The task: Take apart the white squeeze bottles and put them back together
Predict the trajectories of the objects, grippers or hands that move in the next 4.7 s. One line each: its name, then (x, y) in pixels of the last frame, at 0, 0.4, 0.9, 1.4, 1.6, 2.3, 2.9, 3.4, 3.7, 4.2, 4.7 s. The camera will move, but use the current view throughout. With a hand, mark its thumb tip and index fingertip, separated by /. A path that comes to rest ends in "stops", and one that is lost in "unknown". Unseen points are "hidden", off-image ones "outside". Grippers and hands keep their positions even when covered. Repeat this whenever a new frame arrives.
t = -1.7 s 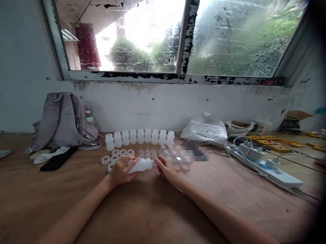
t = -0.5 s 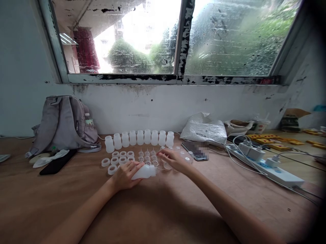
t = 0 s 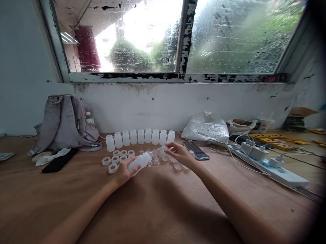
white bottle with collar and nipple: (139, 163) (140, 165) (141, 167) (141, 168) (143, 168) (124, 144) (100, 145) stops
clear dome cap: (164, 153) (157, 155) (155, 158) (155, 160) (155, 161) (127, 132) (98, 138) stops
white screw collar ring: hidden hidden hidden hidden hidden (122, 167) (122, 167) (122, 167) (122, 167) (125, 167) (135, 164)
clear silicone nipple: hidden hidden hidden hidden hidden (156, 162) (155, 163) (155, 163) (155, 163) (156, 163) (143, 179)
left hand: (139, 165)/(140, 158) (140, 166)/(141, 160) (142, 167)/(143, 162) (143, 167)/(144, 164) (144, 169)/(145, 165) (125, 150)/(124, 145) (105, 150)/(100, 147) (107, 152)/(96, 144) (103, 149)/(100, 147) (130, 168)/(127, 167) (134, 169)/(133, 168)
right hand: (165, 151)/(166, 149) (162, 152)/(161, 151) (161, 154)/(159, 156) (159, 156)/(159, 158) (158, 159)/(160, 161) (157, 157)/(154, 152) (151, 167)/(148, 166) (151, 170)/(149, 172) (154, 165)/(153, 168) (156, 162)/(157, 161) (146, 184)/(143, 177)

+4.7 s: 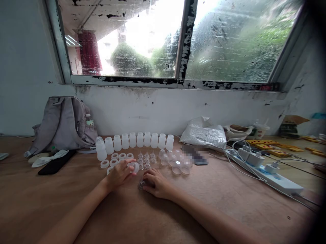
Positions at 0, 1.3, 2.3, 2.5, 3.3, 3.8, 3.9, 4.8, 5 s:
white screw collar ring: (134, 167) (142, 185) (148, 173) (149, 174) (148, 175) (142, 172) (141, 171) (147, 164) (149, 162)
clear silicone nipple: (142, 183) (142, 183) (148, 175) (149, 175) (150, 175) (145, 171) (145, 170) (152, 165) (154, 163)
left hand: (133, 173)/(132, 172) (144, 183)/(145, 179) (147, 176)/(149, 173) (147, 178)/(150, 173) (146, 181)/(149, 173) (141, 169)/(143, 169) (141, 168)/(143, 168) (129, 149)/(129, 146) (117, 143)/(112, 137)
right hand: (144, 188)/(142, 181) (154, 177)/(146, 174) (150, 174)/(152, 175) (150, 175)/(153, 175) (151, 175)/(151, 174) (150, 170)/(146, 168) (149, 171)/(145, 171) (154, 166)/(155, 170) (156, 164)/(157, 168)

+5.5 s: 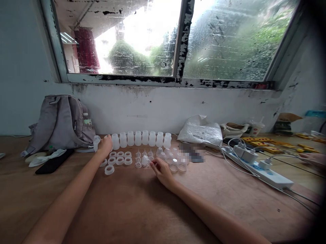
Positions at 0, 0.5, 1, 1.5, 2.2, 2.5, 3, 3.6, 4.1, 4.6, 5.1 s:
white bottle body: (107, 142) (139, 173) (145, 176) (133, 171) (132, 173) (131, 172) (131, 173) (132, 176) (133, 176) (135, 177) (135, 178)
white screw collar ring: (145, 161) (148, 157) (147, 161) (145, 164) (142, 168) (142, 168) (142, 168) (143, 173) (143, 174) (143, 175) (144, 178)
clear silicone nipple: (149, 162) (152, 157) (151, 158) (149, 161) (147, 166) (148, 165) (147, 166) (148, 172) (148, 173) (149, 174) (150, 175)
left hand: (110, 139)/(109, 139) (135, 163)/(135, 164) (143, 180)/(145, 168) (137, 176)/(135, 165) (138, 177)/(135, 166) (138, 176)/(136, 168) (138, 176)/(136, 168) (139, 181)/(137, 170) (138, 181)/(136, 170) (139, 183)/(138, 171) (140, 186)/(139, 170)
right hand: (152, 163)/(152, 166) (155, 158)/(154, 160) (155, 159)/(153, 159) (154, 161)/(152, 161) (151, 165)/(151, 168) (151, 164)/(150, 165) (150, 165)/(150, 168) (148, 166)/(153, 174) (147, 169)/(151, 173) (144, 182)/(142, 170) (143, 174)/(144, 173)

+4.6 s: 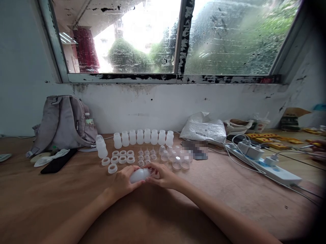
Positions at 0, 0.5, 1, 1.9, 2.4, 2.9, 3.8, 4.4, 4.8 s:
white bottle body: (139, 176) (139, 177) (140, 178) (137, 174) (135, 172) (134, 171) (135, 173) (141, 168) (136, 167)
white screw collar ring: (147, 174) (148, 176) (149, 176) (145, 174) (142, 170) (141, 166) (143, 169) (146, 159) (137, 156)
clear silicone nipple: (152, 173) (154, 174) (155, 175) (151, 172) (147, 167) (147, 164) (148, 167) (148, 154) (137, 151)
clear dome cap: hidden hidden hidden (165, 169) (161, 169) (153, 159) (148, 167) (147, 155) (136, 153)
left hand: (143, 182)/(141, 169) (144, 185)/(142, 169) (145, 186)/(143, 169) (141, 181)/(141, 167) (138, 175)/(139, 164) (135, 170)/(138, 163) (137, 172)/(140, 166) (140, 170)/(140, 160) (138, 166)/(131, 150)
right hand: (148, 181)/(145, 169) (147, 173)/(148, 172) (157, 157)/(156, 158) (160, 161)/(159, 162) (158, 166)/(160, 165) (158, 159)/(155, 153) (150, 171)/(147, 164) (152, 162)/(151, 148) (153, 162)/(151, 155)

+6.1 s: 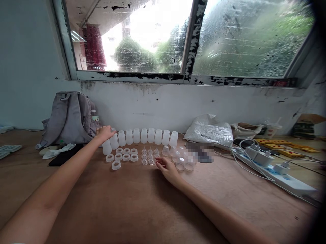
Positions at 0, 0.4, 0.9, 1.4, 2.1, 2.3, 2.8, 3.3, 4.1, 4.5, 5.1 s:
white screw collar ring: (116, 165) (116, 165) (117, 164) (145, 164) (149, 172) (148, 172) (152, 163) (152, 163) (154, 161) (148, 160) (150, 158)
clear silicone nipple: (151, 162) (151, 162) (151, 161) (148, 173) (149, 172) (148, 171) (152, 162) (152, 162) (154, 162) (150, 160) (153, 159)
left hand: (116, 131)/(111, 131) (117, 130)/(112, 125) (120, 167)/(117, 166) (146, 169)/(147, 159) (151, 179)/(151, 169) (151, 175)/(151, 167) (151, 158)/(151, 160) (150, 160)/(152, 161) (153, 167)/(153, 162) (146, 160)/(146, 159) (131, 139)/(126, 133)
right hand: (157, 163)/(155, 159) (157, 163)/(155, 160) (151, 161)/(151, 160) (151, 175)/(148, 169) (155, 168)/(150, 164) (156, 168)/(150, 164) (154, 166)/(152, 160) (155, 163)/(157, 164) (155, 162)/(157, 162) (152, 160)/(150, 158) (155, 159)/(156, 162)

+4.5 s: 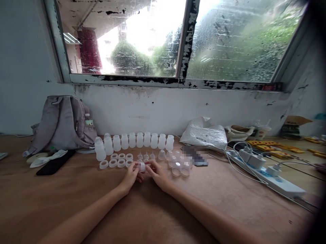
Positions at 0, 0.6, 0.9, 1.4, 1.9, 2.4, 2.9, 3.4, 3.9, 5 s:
white bottle body: (117, 143) (117, 143) (117, 143) (129, 151) (135, 175) (138, 174) (139, 177) (136, 174) (135, 171) (136, 176)
white screw collar ring: (142, 167) (144, 165) (143, 166) (144, 167) (149, 166) (148, 164) (148, 166) (148, 168) (147, 167) (147, 170)
clear silicone nipple: (145, 167) (148, 166) (147, 167) (149, 167) (153, 166) (152, 165) (151, 166) (152, 166) stops
left hand: (141, 166)/(141, 166) (125, 145)/(121, 138) (121, 141)/(119, 138) (128, 149)/(128, 145) (133, 171)/(134, 161) (138, 180)/(135, 160) (138, 184)/(141, 166) (134, 179)/(139, 166) (134, 177)/(139, 165) (137, 180)/(140, 167)
right hand: (147, 166)/(145, 165) (150, 165)/(151, 168) (149, 166)/(151, 169) (151, 167)/(152, 169) (155, 164)/(155, 164) (154, 164)/(155, 164) (154, 165)/(155, 165) (155, 165)/(155, 166) (155, 163)/(155, 166) (153, 163)/(158, 172)

